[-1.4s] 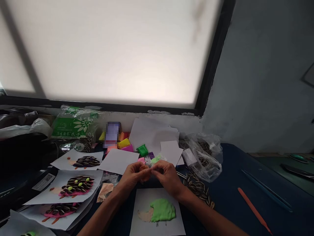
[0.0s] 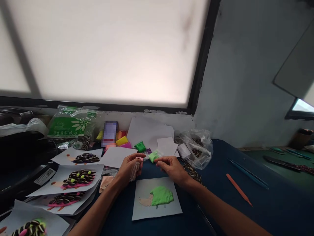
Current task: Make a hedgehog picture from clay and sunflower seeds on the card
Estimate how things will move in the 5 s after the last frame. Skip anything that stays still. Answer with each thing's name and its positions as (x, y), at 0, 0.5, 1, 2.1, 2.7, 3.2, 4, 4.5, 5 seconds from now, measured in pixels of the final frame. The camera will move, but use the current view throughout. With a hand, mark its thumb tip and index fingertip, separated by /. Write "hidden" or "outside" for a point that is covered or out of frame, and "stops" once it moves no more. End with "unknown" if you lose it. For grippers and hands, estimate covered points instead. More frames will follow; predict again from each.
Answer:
small plastic bag of orange-brown clay: (135, 170) (137, 177) (137, 176) (136, 175) (136, 177) (137, 179) (139, 160) (149, 168) (149, 168)
small brown clay piece: (155, 162) (151, 161) (150, 161) (152, 156) (153, 161) (148, 167) (143, 179) (139, 191) hidden
left hand: (144, 159)/(146, 156) (153, 158)/(150, 170) (154, 160)/(148, 168) (152, 161)/(146, 163) (153, 162)/(152, 163) (154, 160)/(149, 171) (143, 154)/(141, 152) (148, 165)/(147, 161) (145, 165)/(147, 164)
right hand: (156, 162)/(153, 164) (151, 161)/(150, 164) (150, 164)/(148, 165) (153, 163)/(151, 159) (154, 159)/(153, 165) (149, 166)/(149, 166) (144, 180)/(142, 184) (142, 192)/(137, 198) (141, 196)/(138, 199)

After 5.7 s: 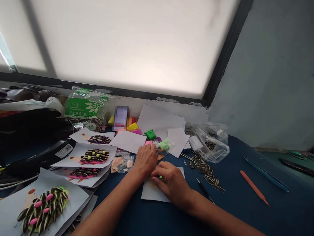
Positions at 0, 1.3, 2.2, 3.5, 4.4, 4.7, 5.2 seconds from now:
small plastic bag of orange-brown clay: (161, 156) (161, 156) (161, 156) (161, 156) (160, 163) (159, 164) (162, 154)
left hand: (156, 152)/(155, 152) (155, 168)/(153, 166) (154, 167)/(154, 166) (156, 168)/(152, 166) (154, 161)/(155, 156) (155, 160)/(157, 155) (163, 148)/(161, 150)
right hand: (154, 178)/(152, 180) (154, 178)/(153, 180) (151, 181)/(150, 188) (160, 181)/(150, 182) (171, 157)/(168, 157) (164, 158)/(166, 158) (166, 150)/(166, 151)

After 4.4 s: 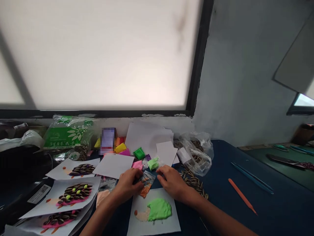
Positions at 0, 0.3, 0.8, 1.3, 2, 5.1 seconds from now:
small plastic bag of orange-brown clay: (146, 184) (145, 186) (146, 176) (154, 171) (146, 174) hidden
blank white card: (114, 165) (114, 165) (114, 165) (112, 159) (119, 160) (125, 157)
left hand: (141, 183)/(142, 177) (142, 182)/(144, 175) (147, 169)/(146, 171) (130, 171)/(134, 164) (130, 173)/(132, 163) (134, 154)/(141, 151)
right hand: (158, 176)/(155, 175) (152, 177)/(153, 178) (152, 170)/(152, 170) (162, 163)/(160, 161) (156, 162)/(153, 161) (120, 161)/(120, 157)

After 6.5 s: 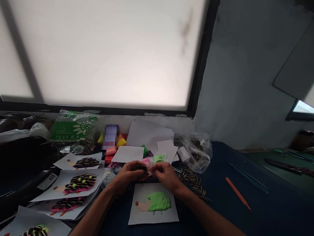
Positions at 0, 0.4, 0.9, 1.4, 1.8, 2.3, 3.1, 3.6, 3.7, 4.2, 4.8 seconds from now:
packet of black clay: (142, 170) (139, 168) (141, 167) (141, 168) (140, 167) (140, 167) (133, 161) (135, 160) hidden hidden hidden
tiny black clay ball: hidden hidden hidden hidden hidden hidden (152, 165) (156, 171) (156, 170) (157, 167) (152, 176)
left hand: (147, 170)/(146, 167) (147, 170)/(145, 169) (148, 172)/(146, 167) (148, 171)/(145, 167) (147, 169)/(145, 167) (148, 168)/(145, 167) (140, 160)/(138, 160) (134, 163)/(138, 160) (137, 164)/(140, 166) (137, 166)/(143, 163) (146, 172)/(148, 175)
right hand: (153, 171)/(149, 173) (150, 169)/(146, 171) (152, 170)/(147, 171) (147, 172)/(144, 172) (148, 169)/(146, 171) (147, 169)/(144, 172) (154, 163)/(150, 165) (155, 170)/(156, 176) (155, 168)/(158, 176) (157, 168)/(156, 171) (153, 178)/(151, 180)

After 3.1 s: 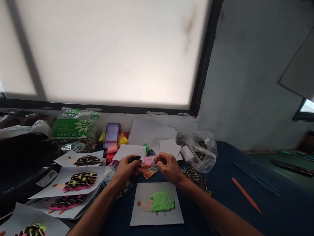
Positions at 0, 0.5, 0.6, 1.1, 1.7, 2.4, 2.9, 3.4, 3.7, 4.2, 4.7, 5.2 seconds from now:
tiny black clay ball: (155, 163) (159, 169) (159, 169) (160, 166) (156, 175) (155, 192) (153, 194) (151, 188) (152, 189) (152, 194) stops
left hand: (143, 159)/(141, 158) (136, 162)/(140, 158) (140, 163)/(142, 165) (140, 165)/(146, 162) (149, 171)/(150, 174) (151, 183)/(149, 184) (150, 179)/(148, 182) (150, 179)/(147, 182) stops
right hand: (157, 162)/(153, 163) (159, 169)/(160, 175) (158, 167)/(161, 176) (160, 166)/(159, 171) (157, 177)/(155, 179) (158, 195)/(155, 197) (155, 195)/(154, 198) (154, 191)/(151, 192) (153, 187)/(159, 195) (154, 194)/(153, 197) (152, 197)/(151, 200) (153, 194)/(152, 197)

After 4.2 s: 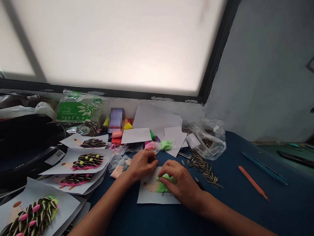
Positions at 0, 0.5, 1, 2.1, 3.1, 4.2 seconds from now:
tiny black clay ball: (158, 178) (157, 180) (158, 179) (156, 181) (156, 181) (156, 184)
right hand: (160, 178)/(159, 181) (159, 180)/(158, 183) (159, 177)/(158, 180) (158, 182)/(156, 184) (157, 182)/(156, 185) (167, 182)/(155, 186)

